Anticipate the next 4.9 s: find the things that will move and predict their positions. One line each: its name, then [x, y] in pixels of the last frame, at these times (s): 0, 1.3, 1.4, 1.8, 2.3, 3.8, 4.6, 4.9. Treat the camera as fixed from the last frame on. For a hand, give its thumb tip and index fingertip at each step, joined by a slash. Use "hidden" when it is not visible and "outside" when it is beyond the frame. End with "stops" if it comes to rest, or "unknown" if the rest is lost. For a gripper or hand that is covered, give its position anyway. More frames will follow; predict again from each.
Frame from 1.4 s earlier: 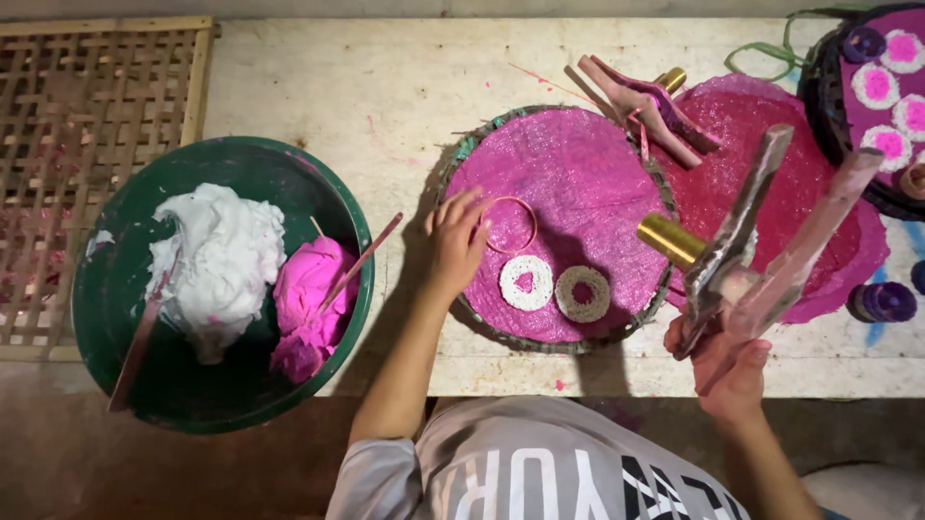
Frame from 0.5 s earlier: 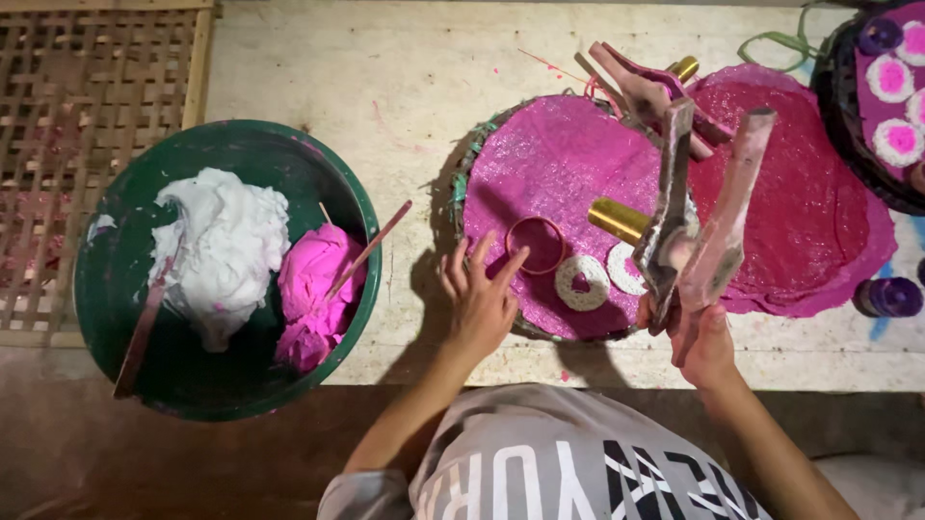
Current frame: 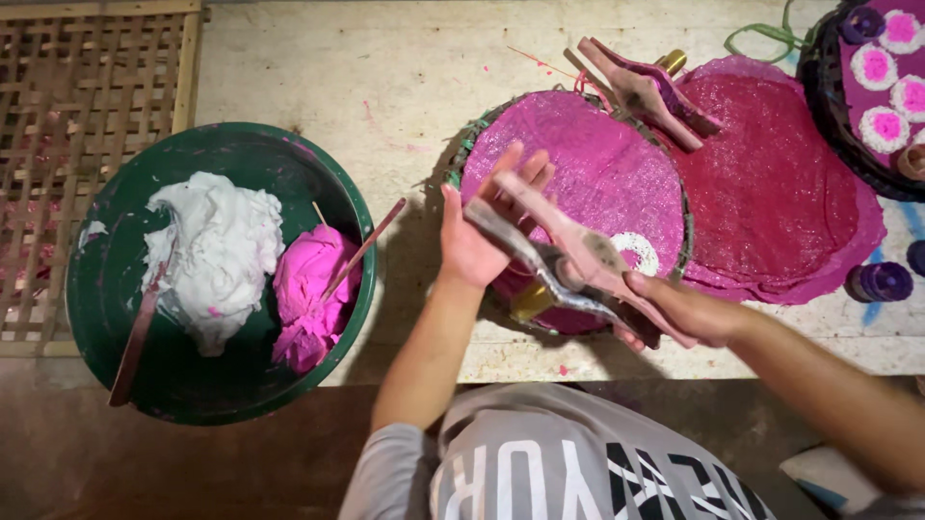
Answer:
wooden dough press with brass barrel: [571, 272] [536, 232] [547, 236] [680, 212] [727, 230] outside outside outside
thin red ring: hidden hidden hidden [524, 252] [510, 201] hidden [468, 167] [468, 167]
wooden spatula with white dough: [137, 338] [137, 338] [137, 338] [137, 338] [137, 338] hidden [11, 284] outside
left hand: [465, 189]/[520, 162] [434, 173]/[449, 185] [451, 178]/[466, 191] [531, 291]/[515, 208] [524, 235]/[499, 145] outside outside outside
right hand: [637, 271]/[624, 322] [574, 242]/[580, 257] [593, 240]/[596, 253] [735, 252]/[690, 284] [778, 283]/[703, 295] outside [16, 288]/[33, 281] outside

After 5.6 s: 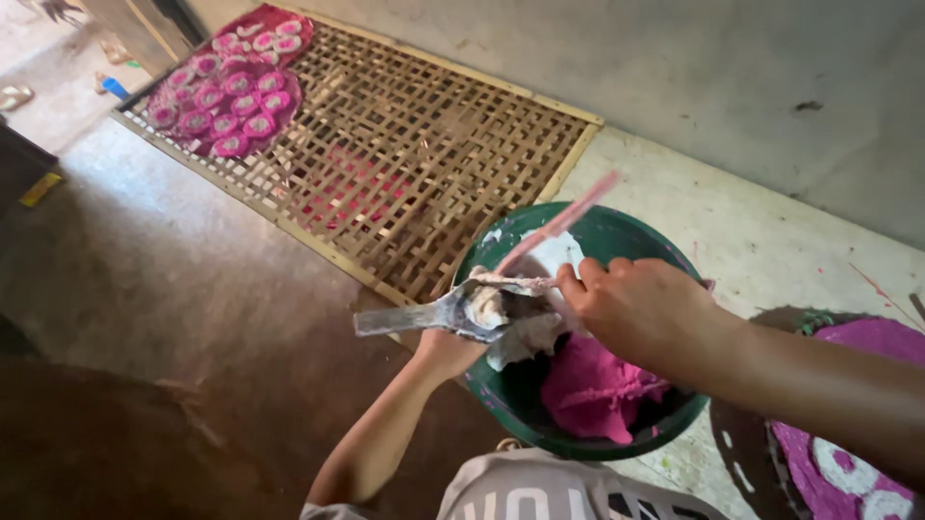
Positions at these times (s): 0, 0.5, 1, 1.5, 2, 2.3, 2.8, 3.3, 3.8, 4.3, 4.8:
wooden dough press with brass barrel: [481, 303] [498, 303] [489, 273] [499, 250] [654, 349] outside outside outside outside outside outside
thin red ring: [850, 384] [850, 384] [850, 384] [850, 384] [850, 384] [850, 384] [850, 384] [850, 384] [909, 460] [907, 488] [896, 492]
round woven tray with pink cloth: [864, 419] [864, 419] [864, 419] [864, 419] [864, 419] [864, 419] [864, 419] [878, 462] outside outside outside
wooden spatula with white dough: [542, 285] [566, 299] [540, 306] [555, 319] [538, 342] [530, 355] stops
left hand: [502, 316]/[497, 283] [509, 326]/[507, 281] [500, 290]/[472, 245] [509, 267]/[494, 224] [640, 404]/[660, 369] outside/[836, 486] outside [816, 388]/[784, 356] [874, 516]/[810, 452] outside outside
right hand: [606, 307]/[574, 271] [555, 333]/[547, 315] [582, 354]/[547, 300] [585, 351]/[569, 316] [827, 357]/[754, 251] outside outside outside outside outside outside

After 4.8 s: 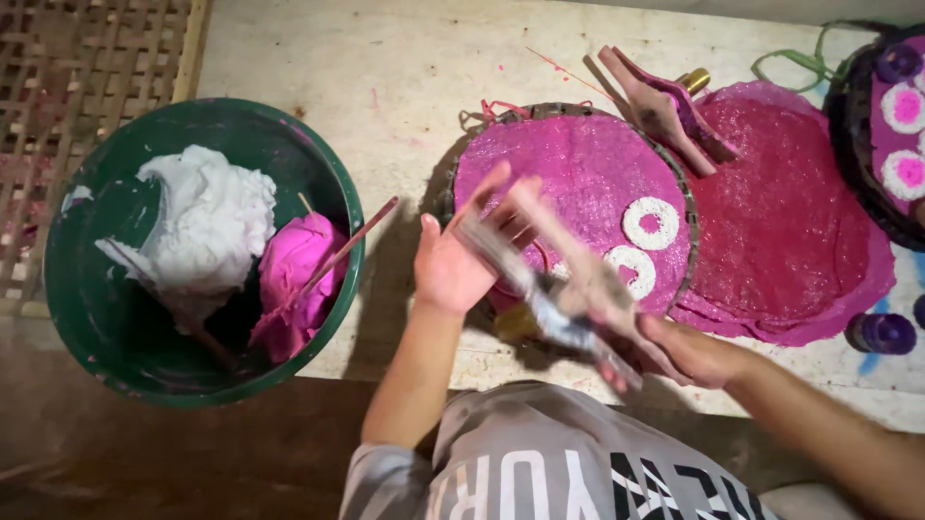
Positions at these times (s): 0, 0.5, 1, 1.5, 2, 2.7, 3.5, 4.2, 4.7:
wooden dough press with brass barrel: [571, 296] [517, 245] [527, 236] [527, 243] [562, 235] [668, 214] [745, 257] [761, 273] [743, 274]
thin red ring: [520, 266] [520, 266] [520, 266] [520, 266] [520, 266] [518, 269] [515, 268] [492, 199] [508, 247]
left hand: [438, 226]/[498, 182] [384, 200]/[401, 196] [404, 193]/[423, 194] [407, 195]/[423, 191] [444, 172]/[513, 175] [547, 263]/[536, 239] [514, 298]/[500, 227] [461, 208]/[433, 170] [511, 283]/[514, 277]
right hand: [653, 315]/[603, 351] [573, 242]/[605, 293] [572, 236]/[611, 273] [572, 249]/[592, 289] [619, 244]/[624, 277] [715, 277]/[649, 281] [784, 331]/[695, 285] [801, 345]/[717, 287] [781, 345]/[699, 292]

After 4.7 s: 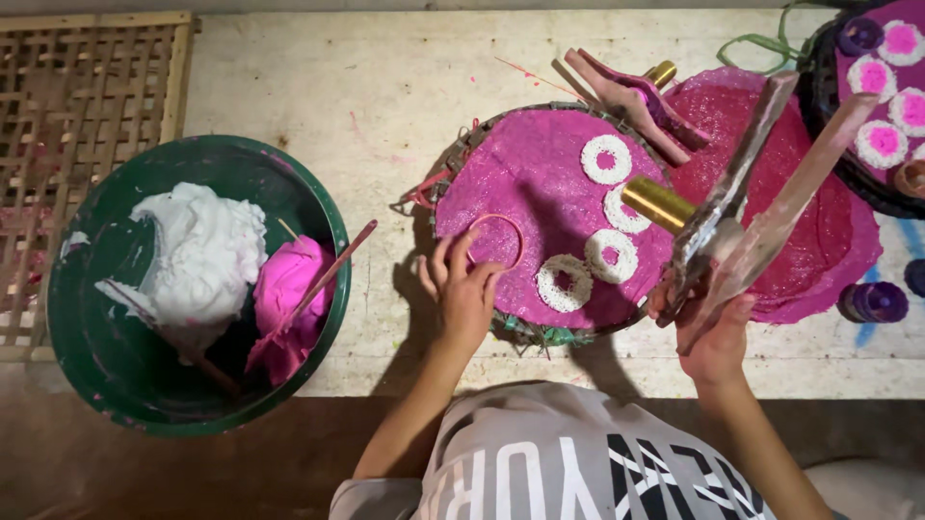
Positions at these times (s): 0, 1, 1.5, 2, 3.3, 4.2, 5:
wooden dough press with brass barrel: [718, 243] [575, 231] [526, 267] [501, 257] [618, 204] [731, 266] [745, 270]
thin red ring: [493, 244] [495, 268] hidden hidden [507, 264] [505, 264] [497, 194]
wooden spatula with pink dough: [332, 272] [296, 277] [226, 232] stops
left hand: [499, 278]/[501, 272] [350, 223]/[351, 203] [360, 217]/[419, 191] [363, 226]/[397, 232] [508, 281]/[482, 229] [526, 302]/[483, 229] [533, 257]/[501, 162]
right hand: [761, 306]/[681, 266] [646, 239]/[629, 292] [585, 241]/[597, 294] [544, 251]/[565, 273] [679, 223]/[668, 254] [781, 344]/[716, 318] [768, 353]/[718, 331]

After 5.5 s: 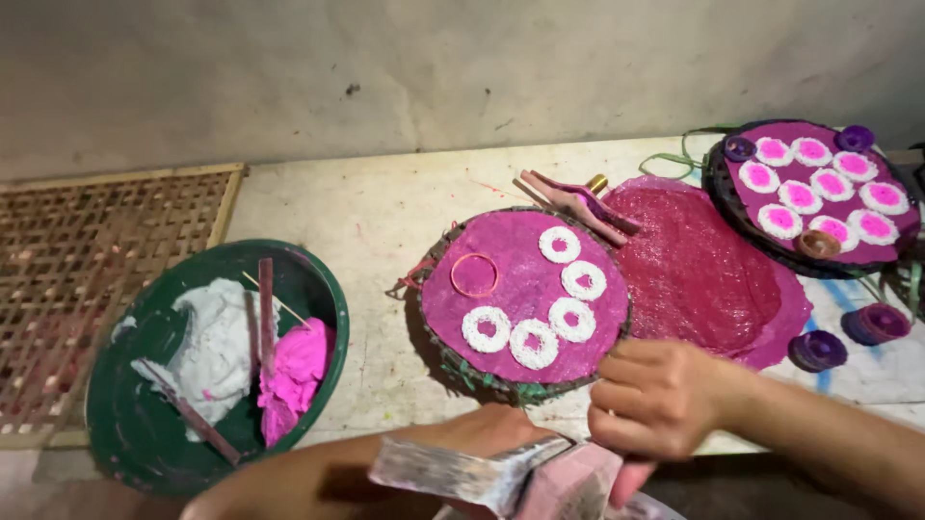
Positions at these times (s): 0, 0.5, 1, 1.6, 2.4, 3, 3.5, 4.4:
wooden dough press with brass barrel: [520, 477] [511, 490] [241, 455] [63, 434] [67, 410] [43, 406] [54, 403] [24, 413]
wooden spatula with white dough: [188, 412] [188, 412] [188, 412] [188, 412] [168, 346] [188, 406] [129, 370] [85, 407]
left hand: [532, 503]/[565, 458] [459, 487]/[488, 440] [241, 493]/[270, 451] [136, 465]/[139, 447] [109, 403]/[95, 394] [81, 398]/[69, 388] [78, 406]/[36, 356] [71, 425]/[43, 380]
right hand: [609, 502]/[610, 416] [575, 502]/[602, 469] [291, 334]/[263, 338] [95, 417]/[7, 446] [196, 348]/[187, 339] [201, 409]/[197, 400] [100, 372]/[124, 368] [77, 416]/[69, 400]

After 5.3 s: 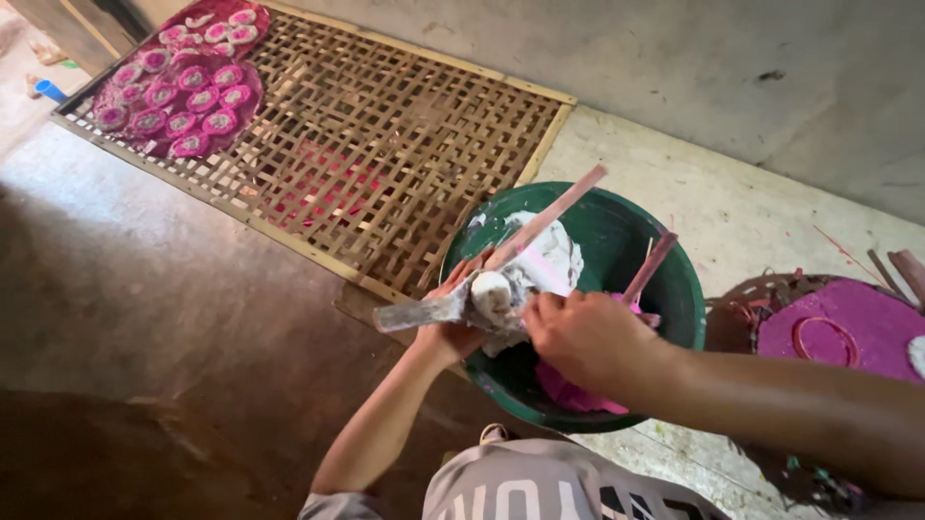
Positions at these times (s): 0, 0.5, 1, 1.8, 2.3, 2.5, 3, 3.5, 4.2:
wooden dough press with brass barrel: [491, 289] [456, 249] [454, 229] [800, 433] outside outside outside outside outside
thin red ring: [824, 344] [824, 344] [824, 344] [824, 344] [824, 344] [826, 352] [831, 373] [810, 399] hidden
round woven tray with pink cloth: [853, 368] [853, 368] [853, 368] [853, 368] [853, 368] [853, 368] [853, 368] [889, 424] outside
wooden spatula with white dough: [564, 311] [519, 309] [521, 291] [498, 330] stops
left hand: [507, 316]/[501, 260] [477, 245]/[428, 202] [468, 245]/[447, 192] [737, 448]/[760, 415] outside outside [834, 391]/[837, 382] [784, 397]/[758, 372] [857, 297]/[872, 298]
right hand: [552, 334]/[543, 306] [540, 335]/[524, 297] [544, 320]/[534, 289] outside outside outside outside outside outside

